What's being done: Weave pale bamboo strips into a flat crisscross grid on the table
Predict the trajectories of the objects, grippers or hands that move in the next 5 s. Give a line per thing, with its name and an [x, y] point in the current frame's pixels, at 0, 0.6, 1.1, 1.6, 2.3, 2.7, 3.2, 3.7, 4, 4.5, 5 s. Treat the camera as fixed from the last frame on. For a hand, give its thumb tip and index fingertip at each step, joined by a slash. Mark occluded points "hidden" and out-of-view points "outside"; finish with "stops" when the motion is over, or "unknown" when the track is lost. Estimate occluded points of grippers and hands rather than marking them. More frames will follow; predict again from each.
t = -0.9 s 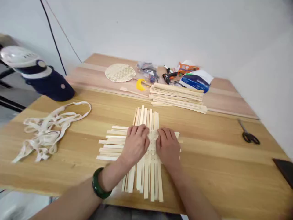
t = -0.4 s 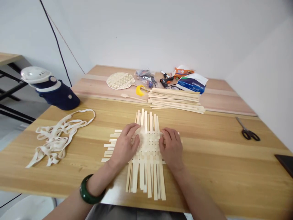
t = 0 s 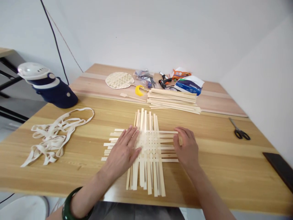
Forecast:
left hand: [140, 148]/[141, 132] [141, 163]/[136, 131] [140, 163]/[138, 131] [132, 163]/[136, 132] unknown
right hand: [176, 134]/[173, 130] [152, 146]/[157, 131] [154, 151]/[156, 132] [161, 161]/[157, 135] [162, 160]/[157, 135] [161, 160]/[157, 135] [157, 137]/[154, 129] [149, 138]/[147, 131] [150, 138]/[148, 131] [150, 137]/[148, 130] [160, 134]/[155, 130]

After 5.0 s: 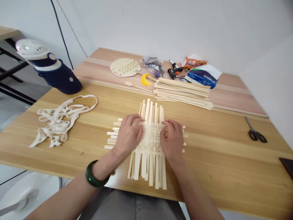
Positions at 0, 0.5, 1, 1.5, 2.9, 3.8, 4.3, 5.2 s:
woven bamboo strip grid: [149, 137] [149, 137] [149, 138] [149, 138] [142, 160] stops
left hand: [141, 125]/[144, 120] [143, 123]/[145, 121] [144, 124]/[145, 121] [143, 124]/[145, 121] [132, 142]/[129, 137] [133, 143]/[130, 139] [134, 144]/[131, 139] [138, 142]/[133, 136]
right hand: [165, 128]/[161, 123] [155, 124]/[154, 125] [156, 121]/[156, 126] [164, 117]/[162, 118] [163, 143]/[166, 147] [162, 143]/[166, 145] [162, 143]/[167, 147] [156, 143]/[154, 141]

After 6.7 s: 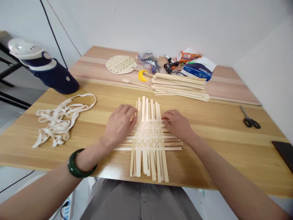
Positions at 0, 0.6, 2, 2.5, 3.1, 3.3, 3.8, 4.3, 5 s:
left hand: [137, 116]/[136, 113] [156, 134]/[154, 118] [159, 131]/[155, 112] [154, 133]/[158, 122] [155, 137]/[155, 123] stops
right hand: [165, 119]/[163, 120] [162, 122]/[158, 120] [163, 122]/[159, 122] [164, 124]/[159, 122] [186, 107]/[182, 104] [184, 98]/[181, 94] [180, 95]/[178, 95] [180, 94]/[179, 97] [184, 93]/[181, 92]

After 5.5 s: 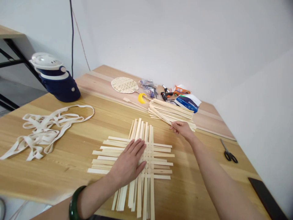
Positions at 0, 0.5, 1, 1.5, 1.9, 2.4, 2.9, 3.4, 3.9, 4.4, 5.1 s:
single pale bamboo strip: [170, 123] [170, 125] [171, 120] [169, 123] [177, 134] [155, 191] [190, 205] [180, 195] [189, 191] [185, 164] [173, 150]
left hand: [145, 161]/[147, 146] [146, 161]/[147, 146] [146, 161]/[148, 146] [146, 161]/[147, 146] [142, 153]/[145, 140] [147, 164]/[149, 169] [120, 147]/[122, 140] [118, 148]/[121, 141] [120, 144]/[124, 139] [115, 144]/[120, 137] [138, 164]/[144, 154]
right hand: [171, 123]/[171, 128] [170, 126]/[171, 125] [172, 122]/[171, 121] [171, 125]/[169, 125] [174, 134]/[173, 136] [153, 194]/[146, 192] [181, 181]/[176, 190] [177, 177]/[171, 178] [179, 170]/[175, 174] [179, 156]/[176, 158] [168, 145]/[165, 148]

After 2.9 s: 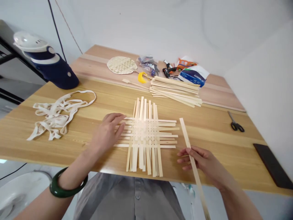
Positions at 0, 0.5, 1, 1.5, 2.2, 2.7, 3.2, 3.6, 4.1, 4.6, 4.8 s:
woven bamboo strip grid: [145, 133] [145, 133] [145, 133] [145, 133] [143, 133] [140, 136] [140, 137] [140, 138] [137, 137] stops
single pale bamboo strip: [194, 164] [185, 158] [194, 155] [191, 136] [178, 124] [183, 124] [195, 131] [189, 125] [182, 127] [180, 127] [185, 126]
left hand: [125, 123]/[127, 117] [124, 126]/[126, 119] [125, 121]/[129, 117] [121, 122]/[124, 116] [144, 136]/[149, 128] [137, 127]/[141, 122] [149, 116]/[154, 114] [150, 111]/[155, 109] [149, 109]/[153, 104] [149, 115]/[153, 108] [150, 115]/[152, 104]
right hand: [186, 147]/[181, 155] [182, 144]/[176, 146] [183, 138]/[180, 143] [184, 128]/[181, 131] [172, 119]/[169, 123] [177, 119]/[176, 127] [180, 124]/[181, 130] [174, 123]/[176, 128] [166, 123]/[165, 124] [161, 121]/[157, 123] [160, 120]/[157, 122]

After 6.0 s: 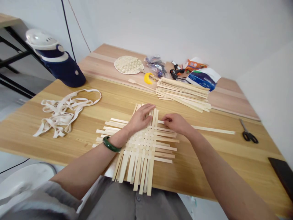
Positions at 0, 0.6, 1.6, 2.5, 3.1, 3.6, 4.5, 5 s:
woven bamboo strip grid: [140, 141] [139, 141] [139, 140] [141, 129] stops
left hand: [150, 117]/[156, 106] [139, 123]/[143, 121] [135, 129]/[137, 122] [144, 123]/[147, 114] [147, 124]/[148, 116] stops
right hand: [166, 122]/[162, 124] [156, 131]/[151, 130] [146, 131]/[144, 125] [153, 121]/[151, 117] [154, 121]/[151, 116] [154, 121]/[151, 118] [155, 121]/[152, 116] [155, 122]/[155, 117]

